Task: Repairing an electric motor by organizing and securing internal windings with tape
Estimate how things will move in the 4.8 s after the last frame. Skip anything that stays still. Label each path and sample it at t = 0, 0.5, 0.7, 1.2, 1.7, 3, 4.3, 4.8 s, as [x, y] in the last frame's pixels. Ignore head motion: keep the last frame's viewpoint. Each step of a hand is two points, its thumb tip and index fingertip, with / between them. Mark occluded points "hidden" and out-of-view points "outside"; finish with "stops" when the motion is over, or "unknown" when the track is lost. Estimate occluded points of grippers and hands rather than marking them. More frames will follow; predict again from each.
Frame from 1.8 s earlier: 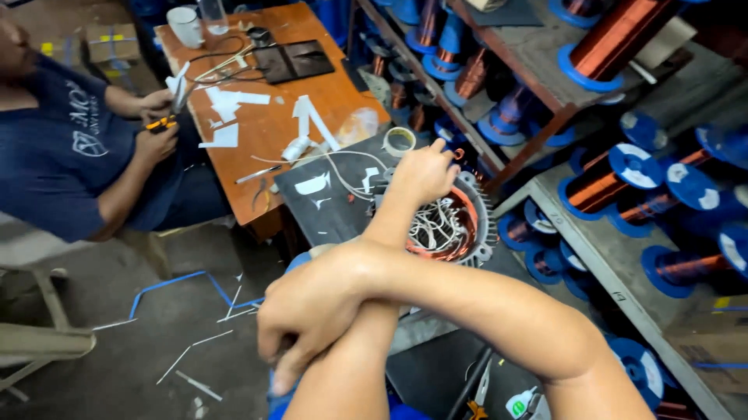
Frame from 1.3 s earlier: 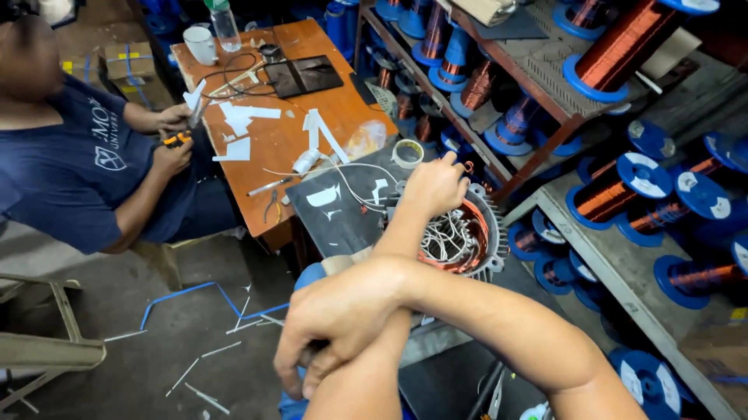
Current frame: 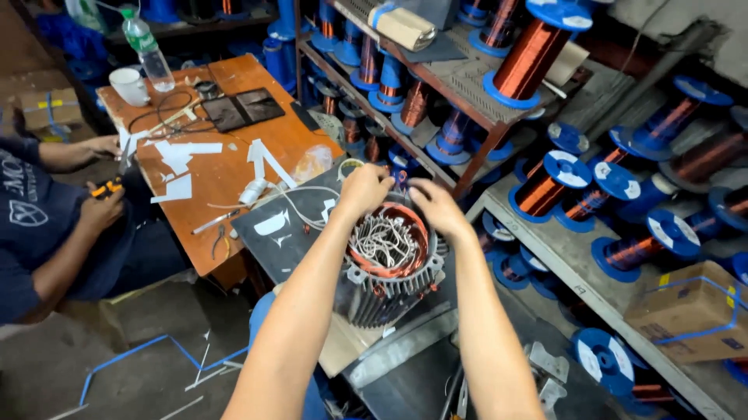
electric motor stator with copper windings: [389, 257] [383, 247] [384, 248] [381, 248] [386, 229] [393, 251] [409, 272] [388, 246]
left hand: [393, 180]/[392, 184] [288, 198]/[294, 194] [304, 296]/[297, 275] [324, 304]/[319, 281] [319, 309]/[307, 278] [317, 307]/[312, 286] [305, 303]/[304, 280] [310, 300]/[306, 280]
right hand: [413, 188]/[412, 177] [447, 279]/[450, 256] [446, 278]/[448, 253] [425, 270]/[446, 253] [436, 229]/[451, 218] [339, 268]/[346, 238] [360, 313]/[365, 277] [341, 274]/[340, 251]

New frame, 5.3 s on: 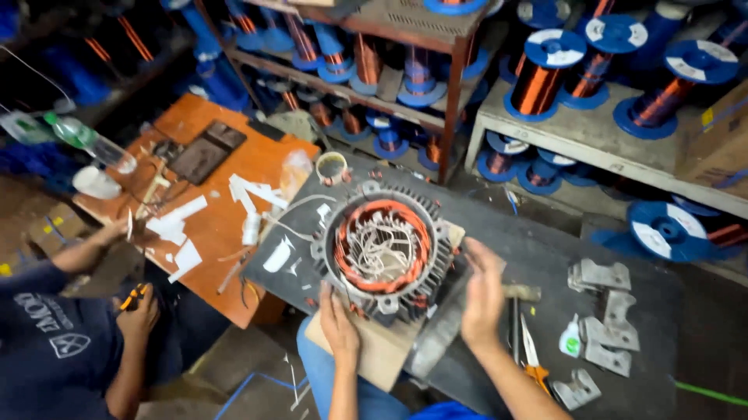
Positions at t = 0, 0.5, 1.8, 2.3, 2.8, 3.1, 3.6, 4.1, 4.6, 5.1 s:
electric motor stator with copper windings: [383, 251] [371, 238] [377, 281] [364, 282] [348, 277] [346, 274] [354, 257] [358, 259] [343, 286] [343, 286]
curved white insulation paper piece: [278, 257] [278, 257] [278, 257] [278, 257] [278, 257] [278, 257] [276, 254] [258, 266] [435, 353] [377, 242]
left hand: [332, 299]/[328, 284] [338, 294]/[343, 281] [347, 239]/[330, 210] [326, 261]/[313, 237] [278, 339]/[280, 335] [273, 264]/[253, 261] [282, 267]/[262, 263] [272, 267]/[267, 266] [419, 364]/[418, 374] [428, 248]/[429, 248]
right hand: [472, 275]/[464, 246] [422, 250]/[426, 225] [445, 249]/[461, 221] [448, 248]/[451, 219] [452, 248]/[451, 220] [454, 246]/[445, 219] [456, 245]/[454, 217] [452, 248]/[450, 219] [477, 286]/[472, 255] [464, 233]/[455, 236]

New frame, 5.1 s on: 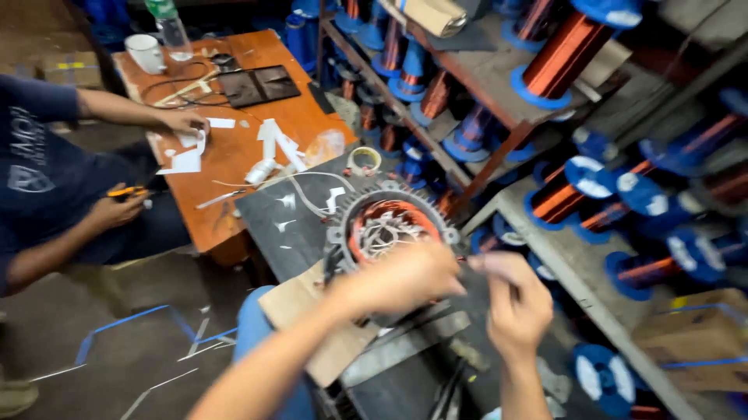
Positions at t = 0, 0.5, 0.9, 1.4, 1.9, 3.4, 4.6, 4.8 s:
electric motor stator with copper windings: [392, 233] [389, 244] [387, 244] [393, 251] [386, 249] stops
curved white insulation paper piece: [402, 231] [394, 164] [397, 163] [398, 168] [402, 181] [384, 188] hidden hidden
left hand: [447, 259]/[444, 262] [393, 196]/[387, 177] [391, 205]/[388, 175] [399, 204]/[389, 179] [385, 185]/[384, 183] [385, 182]/[381, 187] [391, 198]/[391, 187] [392, 205]/[395, 196]
right hand: [490, 260]/[480, 260] [399, 167]/[390, 160] [401, 167]/[391, 162] [405, 172]/[400, 161] [417, 186]/[408, 180] [399, 202]/[402, 206] [409, 201]/[408, 201] [413, 199]/[411, 200]

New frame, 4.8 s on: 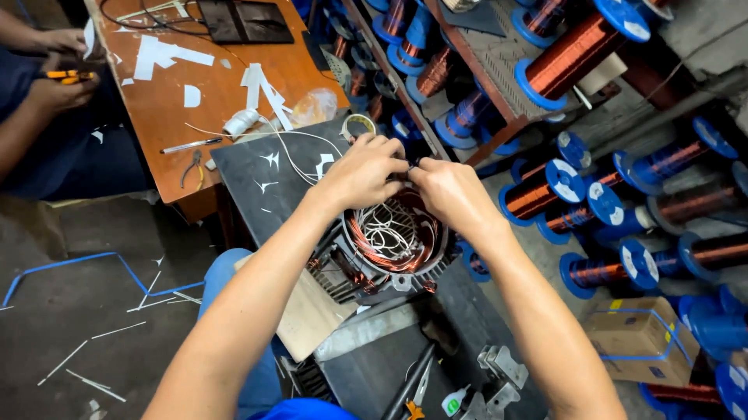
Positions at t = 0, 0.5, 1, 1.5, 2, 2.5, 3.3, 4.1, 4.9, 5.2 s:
left hand: [398, 187]/[402, 177] [401, 189]/[400, 178] [410, 186]/[412, 178] [405, 191]/[414, 183] [397, 189]/[409, 180] [403, 191]/[414, 179] [403, 193]/[407, 188] [414, 198]/[418, 189] [412, 191]/[417, 186] [413, 190]/[415, 185]
right hand: [423, 184]/[421, 186] [431, 189]/[425, 188] [436, 194]/[429, 192] [427, 203]/[422, 197] [418, 189]/[419, 196] [430, 195]/[425, 197] [425, 194]/[424, 196] [431, 195]/[433, 200] [435, 191]/[429, 199] [436, 197]/[431, 200]

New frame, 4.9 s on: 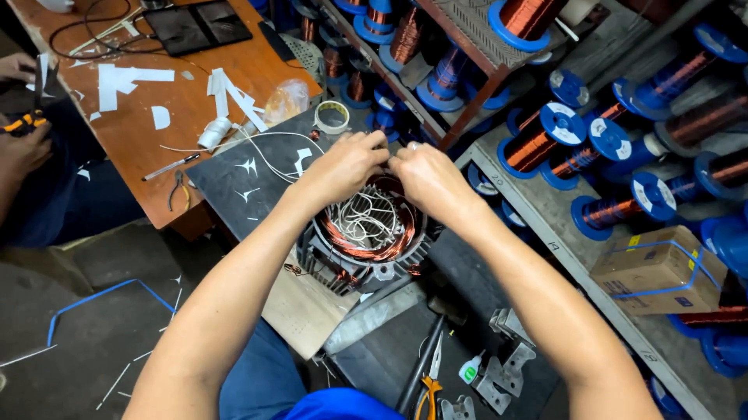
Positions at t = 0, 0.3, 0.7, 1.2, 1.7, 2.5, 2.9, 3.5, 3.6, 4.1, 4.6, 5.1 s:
right hand: [404, 169]/[401, 178] [407, 175]/[403, 179] [403, 176]/[401, 181] [397, 182]/[395, 176] [391, 174]/[396, 177] [386, 171]/[394, 178] [396, 174]/[401, 183] [411, 178]/[406, 181] [407, 178]/[403, 180] [391, 175]/[397, 181] [401, 180]/[399, 175] [398, 176]/[398, 175]

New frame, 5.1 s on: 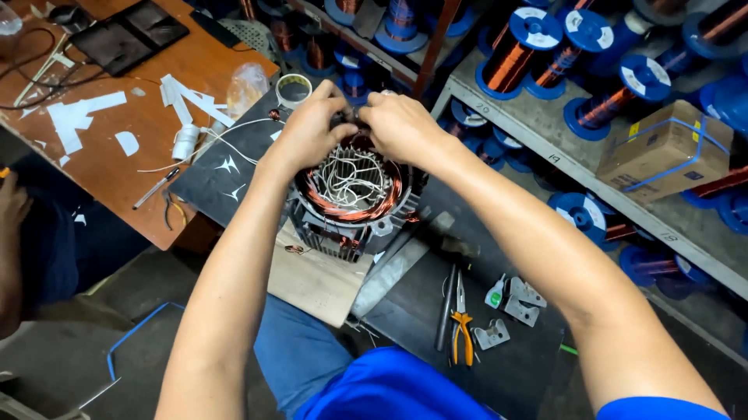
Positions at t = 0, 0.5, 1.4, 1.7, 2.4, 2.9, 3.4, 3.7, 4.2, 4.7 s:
left hand: [354, 129]/[347, 122] [344, 129]/[342, 122] [366, 128]/[364, 123] [369, 128]/[360, 122] [364, 122]/[357, 117] [361, 125]/[360, 120] [357, 117]/[360, 111] [351, 124]/[357, 115] [349, 126]/[351, 118] [350, 127]/[351, 120]
right hand: [369, 128]/[370, 126] [357, 126]/[364, 131] [369, 122]/[378, 128] [370, 125]/[375, 133] [371, 128]/[375, 134] [369, 128]/[369, 122] [373, 131]/[367, 127] [363, 130]/[358, 125] stops

